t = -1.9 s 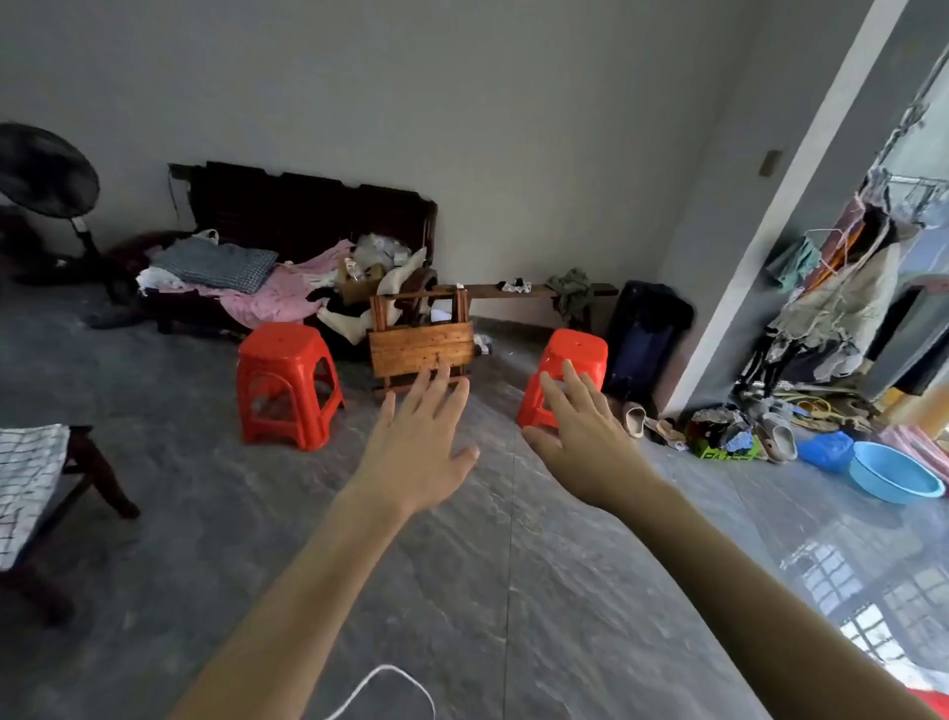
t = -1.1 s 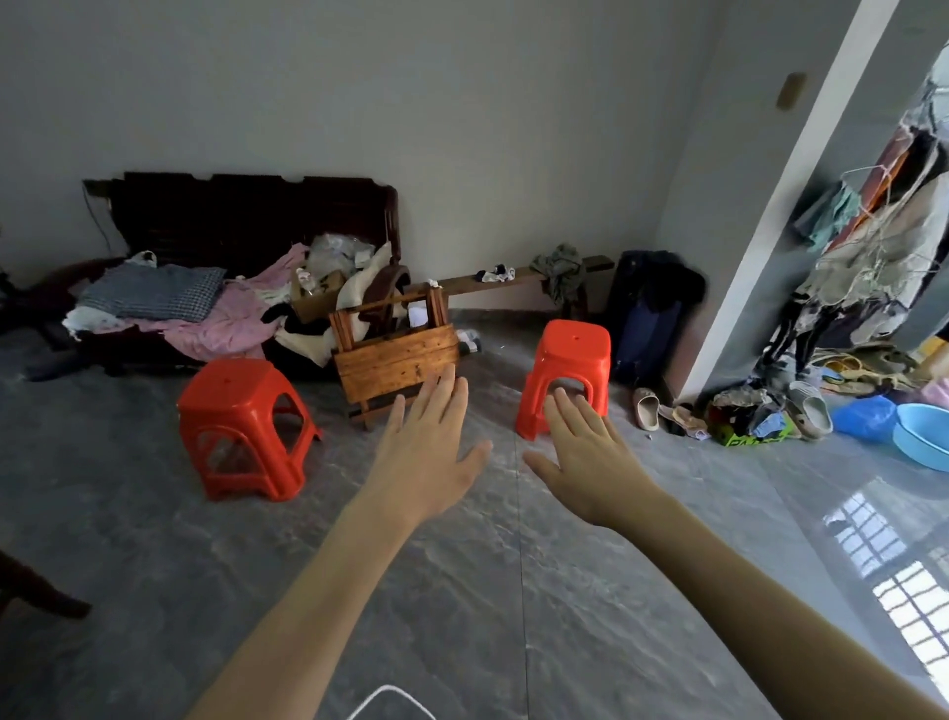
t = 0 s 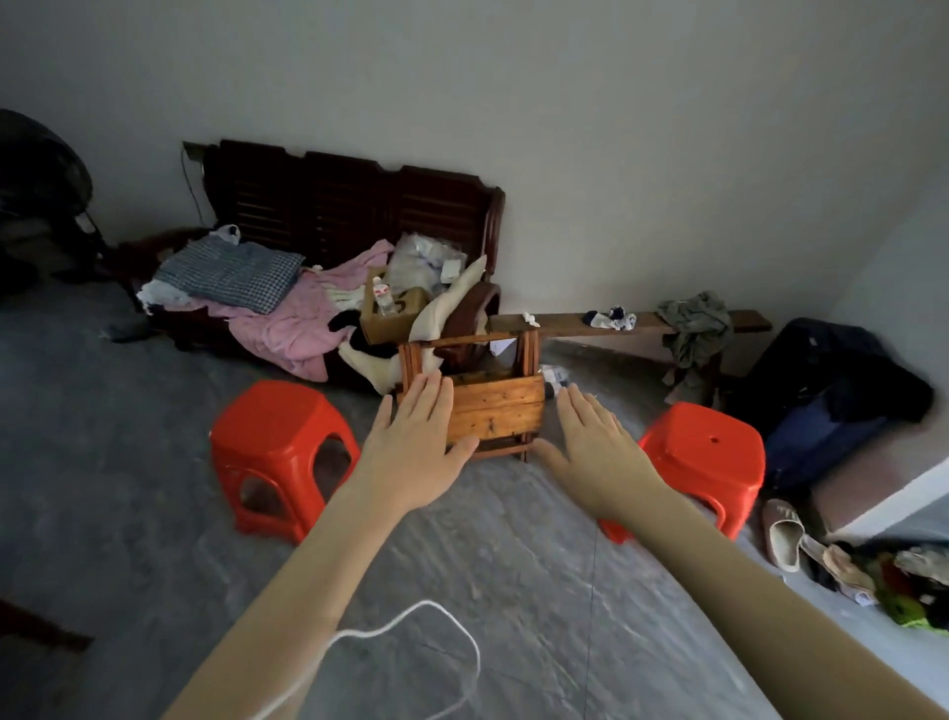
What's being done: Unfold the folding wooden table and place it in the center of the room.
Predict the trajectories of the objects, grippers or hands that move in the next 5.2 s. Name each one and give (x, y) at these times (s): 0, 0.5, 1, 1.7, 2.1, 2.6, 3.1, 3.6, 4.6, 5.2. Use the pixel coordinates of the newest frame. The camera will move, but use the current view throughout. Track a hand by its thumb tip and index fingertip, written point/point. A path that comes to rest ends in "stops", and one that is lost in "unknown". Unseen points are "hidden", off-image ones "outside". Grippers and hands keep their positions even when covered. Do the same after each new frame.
folding wooden table: (474, 401) (474, 401) (474, 401) (474, 401) (474, 401) (474, 401) (471, 397) (474, 407) (492, 462) (497, 467)
left hand: (472, 428)/(446, 369) (476, 352)/(459, 312) (513, 286)/(498, 261) (489, 283)/(481, 266) (467, 296)/(464, 282) (467, 349)/(468, 329) (464, 358)/(468, 339) (471, 375)/(471, 354) (494, 430)/(483, 434) (503, 432)/(490, 438)
right hand: (532, 436)/(561, 384) (523, 347)/(543, 319) (550, 283)/(562, 257) (519, 272)/(526, 251) (501, 283)/(507, 265) (486, 334)/(486, 315) (482, 357)/(486, 343) (490, 364)/(488, 352) (514, 427)/(513, 427) (530, 429)/(532, 416)

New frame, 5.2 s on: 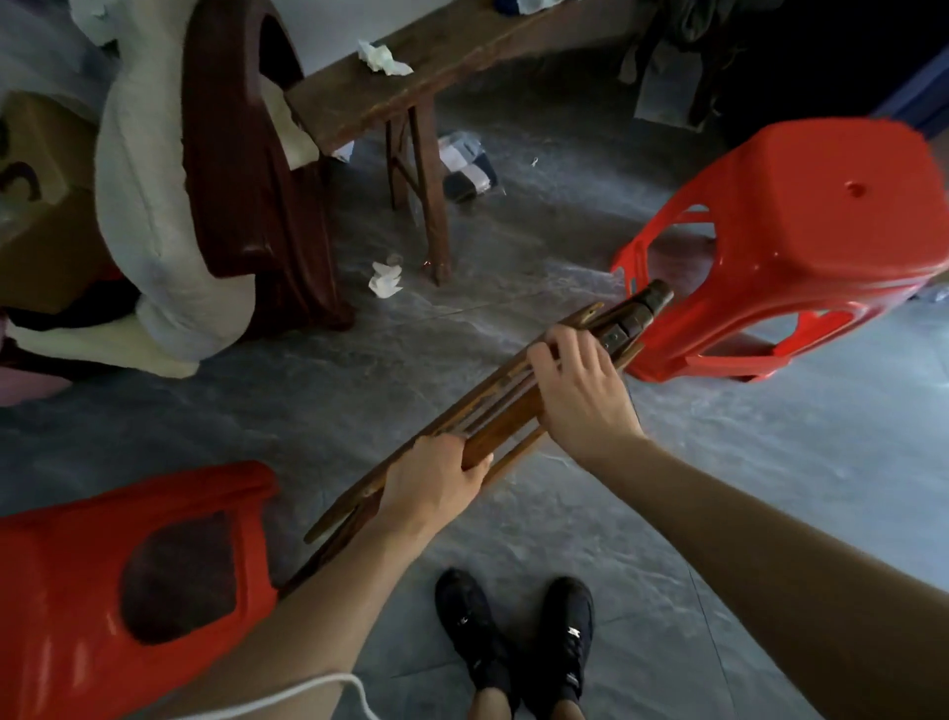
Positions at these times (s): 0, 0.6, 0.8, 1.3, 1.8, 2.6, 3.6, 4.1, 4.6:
folding wooden table: (482, 430) (467, 406) (470, 403) (498, 446) (588, 514) (648, 501) (674, 476) (647, 480) (649, 478)
left hand: (494, 442)/(471, 463) (456, 403)/(442, 404) (458, 407)/(443, 411) (459, 405)/(443, 407) (513, 442)/(488, 468) (555, 442)/(549, 483) (609, 243)/(555, 253) (613, 240)/(588, 268) (608, 250)/(590, 261)
right hand: (551, 399)/(541, 361) (472, 447)/(456, 401) (466, 444)/(451, 412) (501, 498)/(515, 483) (584, 619)/(611, 565) (723, 580)/(702, 509) (666, 556)/(683, 497) (674, 557)/(680, 500) (667, 554)/(670, 498)

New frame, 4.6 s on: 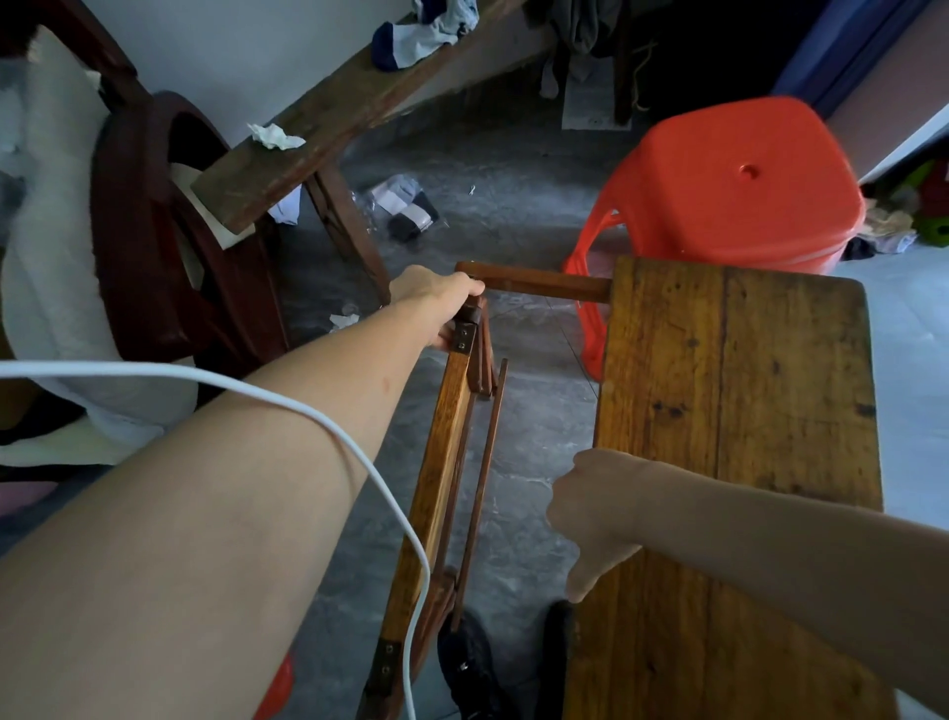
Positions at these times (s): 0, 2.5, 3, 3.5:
folding wooden table: (593, 497) (592, 585) (614, 580) (608, 560)
left hand: (481, 288)/(465, 301) (432, 571)/(464, 557) unknown
right hand: (561, 594)/(574, 529) (588, 688)/(619, 567) (599, 664)/(619, 566) (642, 677)/(661, 583)

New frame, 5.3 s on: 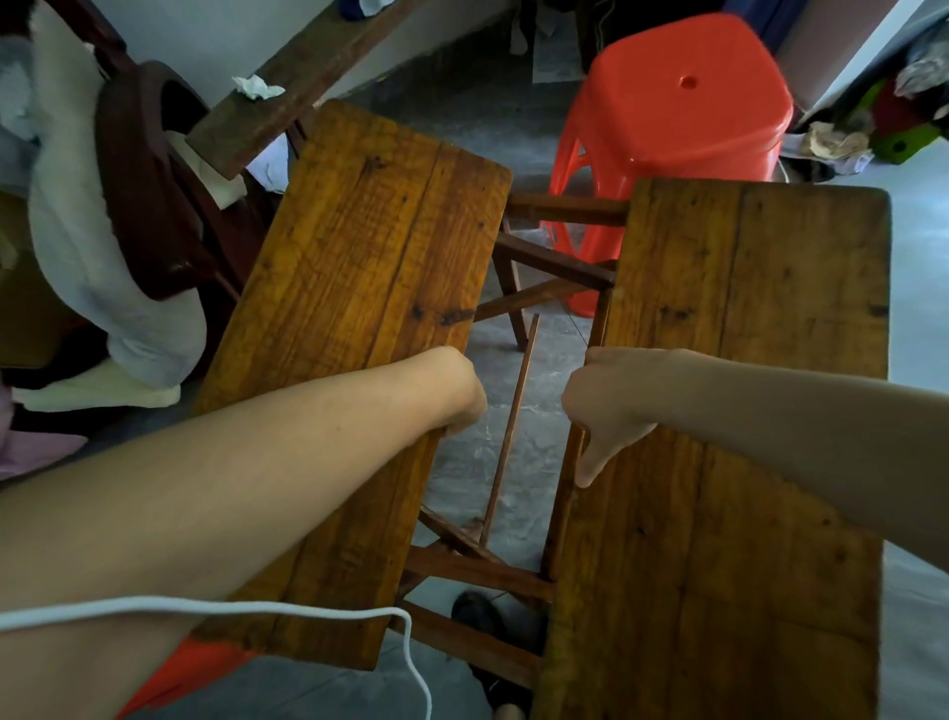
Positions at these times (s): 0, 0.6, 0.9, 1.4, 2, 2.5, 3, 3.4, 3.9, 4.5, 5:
folding wooden table: (526, 416) (495, 409) (464, 402) (437, 394) (425, 397) (389, 402) (376, 407) (373, 408) (363, 423) (342, 455) (348, 456)
left hand: (423, 423)/(447, 406) (414, 446)/(434, 420) (369, 441)/(395, 419) (350, 423)/(376, 412) (357, 452)/(375, 424) (313, 433)/(348, 422) (304, 441)/(317, 373) (308, 436)/(314, 398) (299, 444)/(297, 421) (287, 588)/(277, 508) (248, 588)/(277, 522)
right hand: (577, 480)/(596, 425) (539, 467)/(560, 421) (501, 460)/(516, 409) (470, 449)/(487, 400) (452, 450)/(465, 408) (401, 442)/(406, 390) (404, 442)/(422, 362) (407, 442)/(438, 375) (411, 473)/(424, 449) (373, 672)/(429, 563) (433, 648)/(431, 559)

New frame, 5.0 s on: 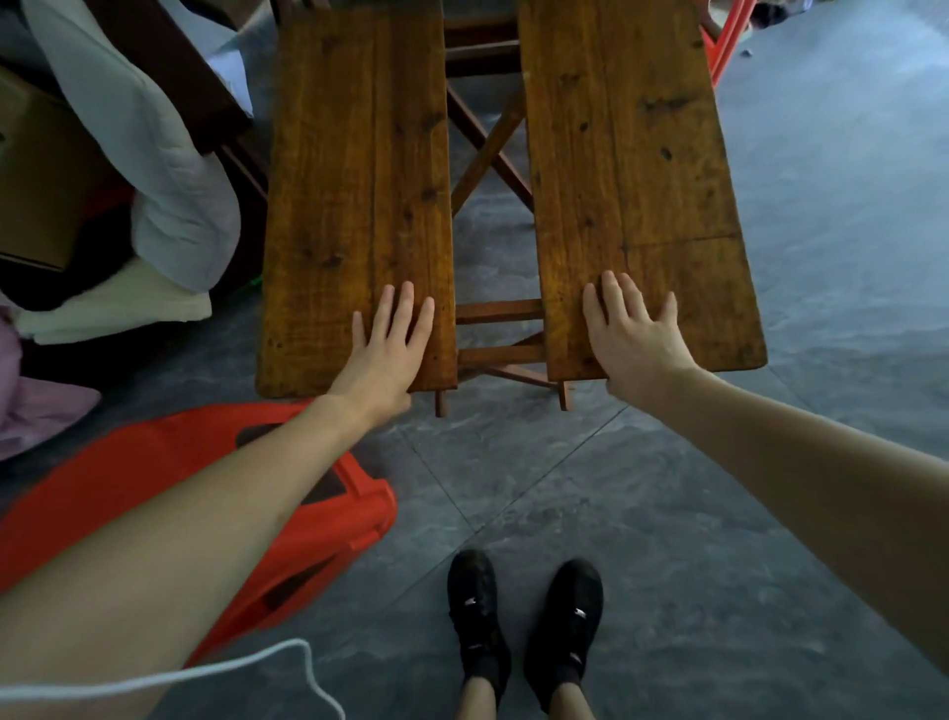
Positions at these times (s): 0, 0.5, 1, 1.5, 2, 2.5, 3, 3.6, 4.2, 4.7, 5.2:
folding wooden table: (497, 193) (488, 200) (488, 232) (492, 268) (492, 262) (487, 260) (482, 256) (511, 274) (594, 328) (657, 356) (766, 401)
left hand: (398, 386)/(424, 298) (438, 385)/(470, 304) (445, 413)/(462, 321) (460, 459)/(476, 366) (488, 456)/(479, 364) (483, 459)/(479, 362) (458, 443)/(477, 359) (482, 468)/(497, 375) (609, 503)/(606, 425) (676, 534)/(660, 452) (828, 570)/(789, 506)
right hand: (609, 378)/(596, 284) (579, 358)/(555, 289) (571, 380)/(549, 313) (572, 429)/(557, 365) (567, 432)/(552, 362) (553, 445)/(528, 345) (554, 435)/(528, 343) (585, 439)/(552, 364) (714, 461)/(658, 397) (764, 460)/(717, 410) (885, 503)/(838, 452)

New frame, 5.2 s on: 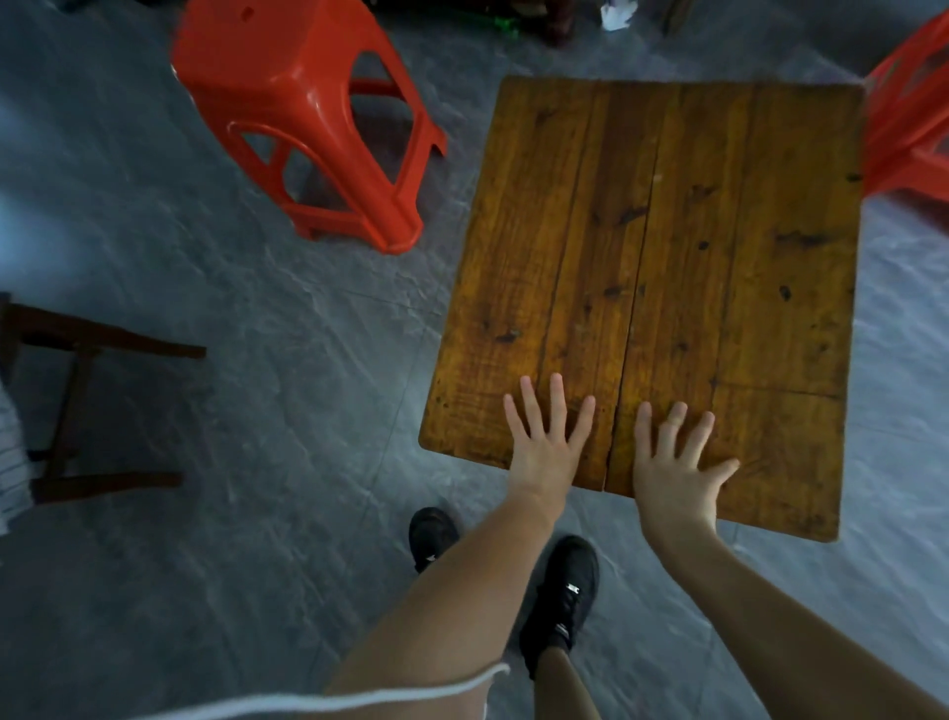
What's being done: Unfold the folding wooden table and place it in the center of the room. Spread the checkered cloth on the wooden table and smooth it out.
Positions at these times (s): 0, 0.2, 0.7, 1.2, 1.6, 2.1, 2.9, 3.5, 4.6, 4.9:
folding wooden table: (649, 290) (642, 317) (610, 440) (582, 584) (573, 661) (554, 715) outside stops
left hand: (558, 475)/(580, 389) (548, 494)/(579, 413) (514, 594)/(546, 528) (477, 713)/(503, 667) outside outside outside outside unknown
right hand: (649, 487)/(659, 403) (652, 514)/(658, 431) (618, 630)/(625, 554) outside/(587, 693) outside outside outside unknown

